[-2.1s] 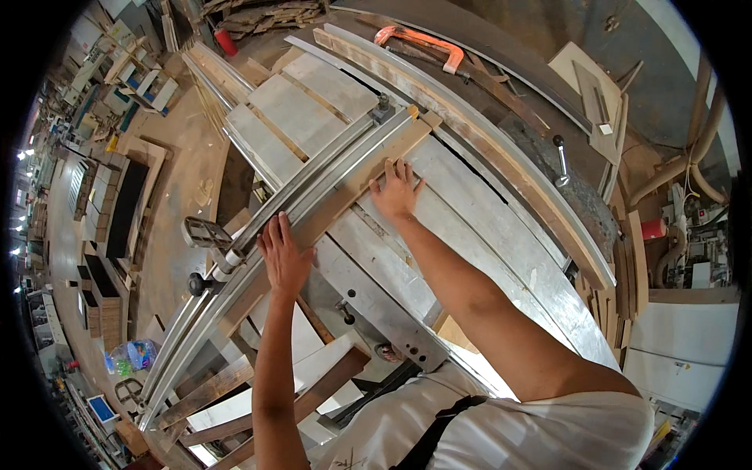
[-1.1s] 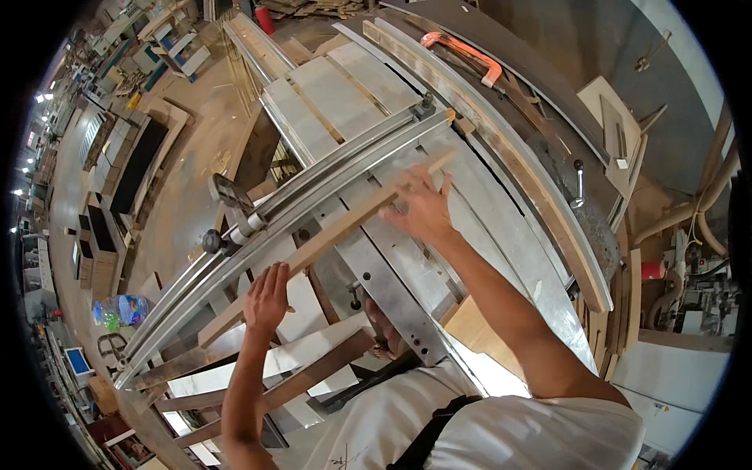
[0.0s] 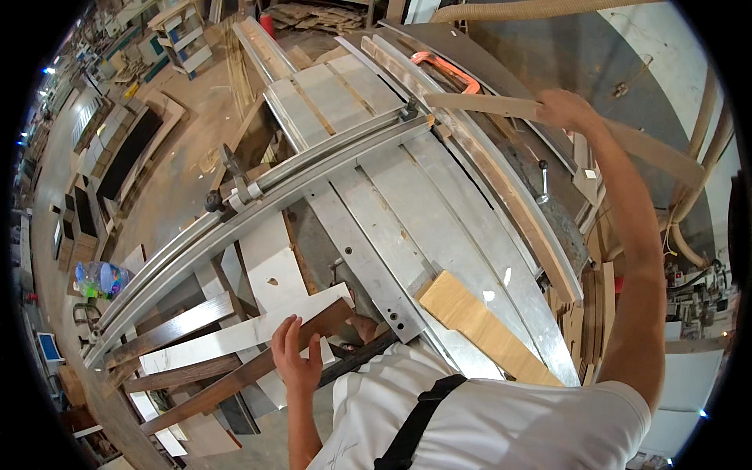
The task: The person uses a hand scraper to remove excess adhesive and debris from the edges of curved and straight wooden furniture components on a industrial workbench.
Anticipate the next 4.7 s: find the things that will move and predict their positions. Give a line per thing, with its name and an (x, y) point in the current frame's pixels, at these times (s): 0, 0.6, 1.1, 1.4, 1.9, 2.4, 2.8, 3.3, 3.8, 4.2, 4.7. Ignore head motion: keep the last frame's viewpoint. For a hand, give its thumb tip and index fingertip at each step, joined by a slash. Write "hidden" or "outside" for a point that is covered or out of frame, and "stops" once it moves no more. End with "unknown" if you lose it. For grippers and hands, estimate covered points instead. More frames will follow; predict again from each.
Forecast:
long plain MDF strip: (576, 117) (583, 114) (625, 181) (484, 238) (427, 242) stops
small square MDF block: (442, 132) (442, 132) (442, 132) (442, 132) (442, 132) (472, 163) (518, 248) (523, 335) (533, 360) (526, 360) (552, 343)
long shaped veneered wooden assembly: (493, 335) (493, 335) (493, 335) (493, 335) (493, 335) (493, 335) (493, 335) (493, 335) (545, 376) (541, 382) (536, 378)
left hand: (313, 337)/(299, 319) (317, 341)/(302, 323) (325, 342)/(311, 324) (327, 340)/(314, 323) (327, 344)/(316, 328) (311, 359)/(299, 347) (344, 358)/(335, 344) (432, 339)/(435, 305) (426, 317)/(454, 277) (423, 343)/(443, 304) (430, 329)/(427, 305)
right hand: (544, 110)/(547, 107) (555, 115)/(558, 114) (613, 180)/(612, 171) (496, 253)/(491, 232) (455, 207)/(463, 195) (468, 174)/(476, 167) (537, 256)/(501, 237) (518, 339)/(519, 326) (522, 363)/(533, 351) (518, 365)/(523, 355) (545, 344)/(545, 338)

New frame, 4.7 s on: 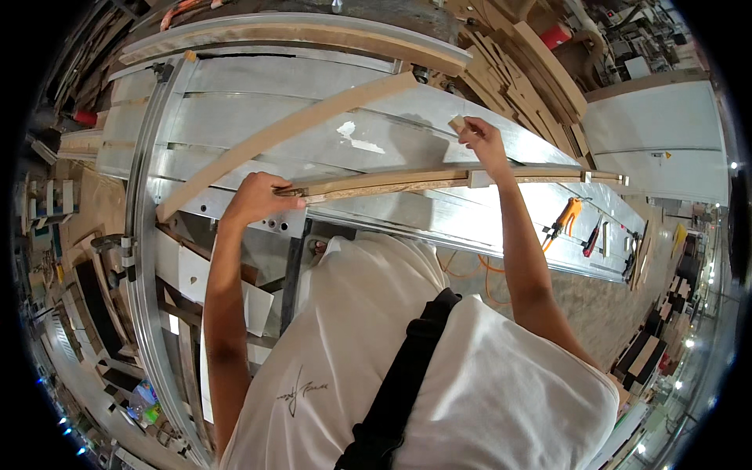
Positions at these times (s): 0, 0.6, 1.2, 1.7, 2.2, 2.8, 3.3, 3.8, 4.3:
small square MDF block: (458, 125) (318, 173) (303, 180) (276, 194) (281, 193) (281, 193) (286, 189) (280, 194) (282, 194)
long shaped veneered wooden assembly: (452, 179) (431, 182) (425, 176) (409, 182) (415, 181) (401, 187) (396, 190) (396, 188) (415, 182)
left hand: (299, 210)/(288, 189) (279, 176)/(294, 186) (265, 159)/(289, 175) (260, 158)/(287, 173) (263, 158)/(287, 171) (268, 152)/(291, 166) (270, 148)/(293, 160) (269, 149)/(293, 163) (265, 153)/(290, 165)
right hand: (459, 131)/(460, 125) (341, 180)/(339, 152) (336, 182)/(320, 156) (311, 195)/(293, 160) (309, 195)/(291, 165) (305, 194)/(300, 165) (309, 189)/(303, 163) (305, 194)/(297, 168) (304, 195)/(295, 168)

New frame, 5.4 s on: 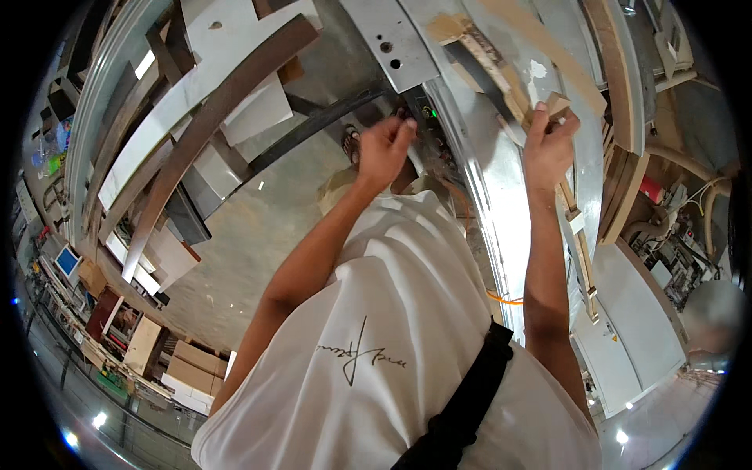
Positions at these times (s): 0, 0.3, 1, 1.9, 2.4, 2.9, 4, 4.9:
small square MDF block: (557, 106) (569, 112) (555, 102) (547, 88) (530, 247) (533, 252) stops
long shaped veneered wooden assembly: (562, 188) (532, 123) (521, 119) (559, 187) (531, 168) (542, 175) (539, 143) (516, 91)
red and black utility knife: (539, 327) (539, 327) (539, 327) (539, 327) (539, 327) (525, 321) (591, 112) (539, 64)
left hand: (408, 124)/(410, 138) (427, 151)/(430, 150) (428, 148)/(434, 151) (458, 25)/outside (441, 5)/outside (463, 39)/outside (474, 61)/outside (490, 83)/outside
right hand: (539, 106)/(566, 111) (554, 110)/(572, 118) (535, 102)/(560, 107) (524, 97)/(542, 97) (513, 248)/(533, 243) (546, 324)/(547, 329) (582, 122)/(577, 101) (547, 105)/(540, 71)

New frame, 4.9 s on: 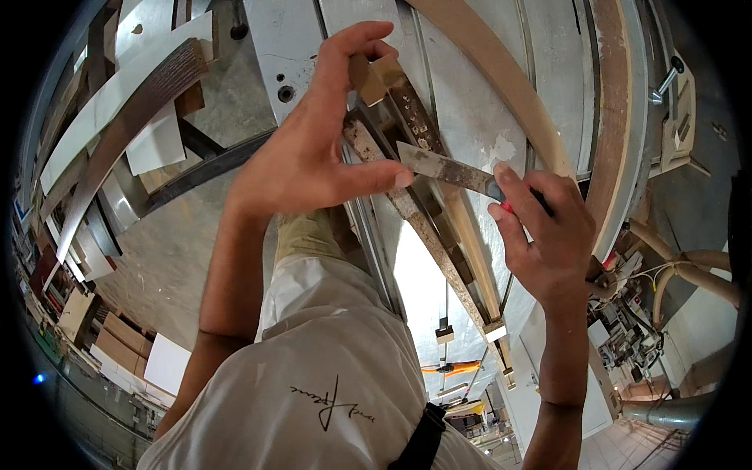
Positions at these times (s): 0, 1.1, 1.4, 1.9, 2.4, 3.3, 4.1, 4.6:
red and black utility knife: (488, 184) (521, 235) (483, 158) (470, 124) (436, 97) (428, 110) (433, 114) (438, 107)
left hand: (404, 184)/(381, 27) (404, 175)/(389, 27) (401, 170)/(384, 30) (404, 170)/(384, 30) (397, 172)/(382, 43) (388, 191)/(401, 54) stops
right hand: (493, 215)/(496, 174) (536, 216)/(525, 181) (440, 149)/(463, 143) (445, 75)/(446, 87) (458, 89)/(454, 100) (446, 110)/(490, 136) (450, 124)/(495, 149) (444, 121)/(491, 147)

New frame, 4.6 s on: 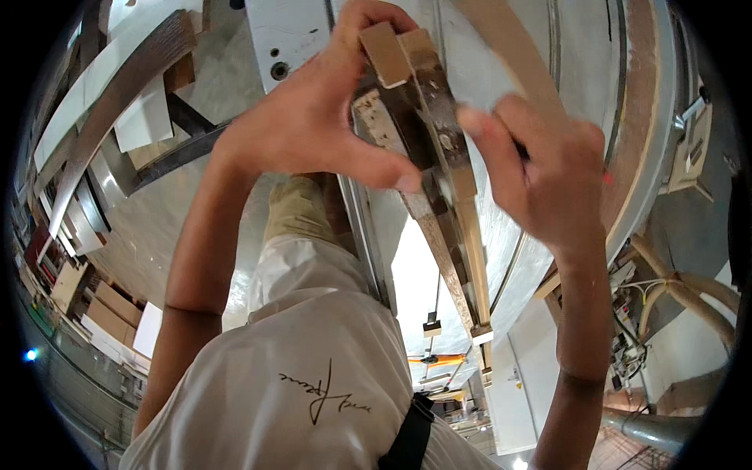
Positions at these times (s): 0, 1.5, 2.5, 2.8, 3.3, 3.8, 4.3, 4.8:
long shaped veneered wooden assembly: (447, 211) (464, 279) (459, 283) (469, 287) (467, 273) (469, 270) (463, 253) (459, 236)
red and black utility knife: (468, 117) (487, 316) (486, 338) (495, 342) (485, 360) (461, 372) (520, 211) (497, 191)
left hand: (388, 186)/(421, 35) (381, 54)/(361, 33) (362, 48)/(344, 18) (340, 65)/(366, 30) (419, 124)/(362, 32) (441, 175)/outside (452, 219)/outside (452, 200)/outside
right hand: (459, 116)/(508, 152) (470, 307)/(481, 305) (465, 323)/(478, 309) (475, 320)/(484, 309) (517, 333)/(506, 316) (476, 390)/(459, 343) (507, 242)/(527, 190) (495, 222)/(513, 182)

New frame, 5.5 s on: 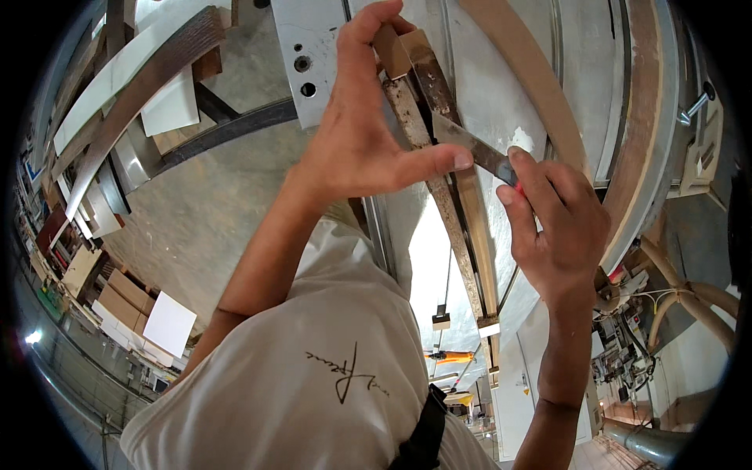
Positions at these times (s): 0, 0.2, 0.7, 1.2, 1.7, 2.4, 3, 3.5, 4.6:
long shaped veneered wooden assembly: (452, 206) (455, 206) (457, 211) (455, 205) (454, 208) (462, 207) (466, 206) (458, 188) (456, 183)
red and black utility knife: (503, 168) (500, 185) (495, 181) (494, 163) (493, 195) (491, 180) (495, 181) (542, 125) (477, 120)
left hand: (455, 176)/(389, 3) (453, 185)/outside (454, 178)/(399, 11) (450, 164)/(396, 15) (443, 182)/(403, 16) (460, 167)/(409, 14) (456, 173)/(404, 16) (444, 159)/(416, 4) (423, 178)/outside
right hand: (498, 195)/(509, 157) (498, 210)/(509, 173) (494, 206)/(506, 172) (485, 190)/(499, 153) (487, 214)/(501, 179) (486, 199)/(503, 169) (495, 199)/(515, 166) (545, 91)/(513, 86) (469, 113)/(507, 141)

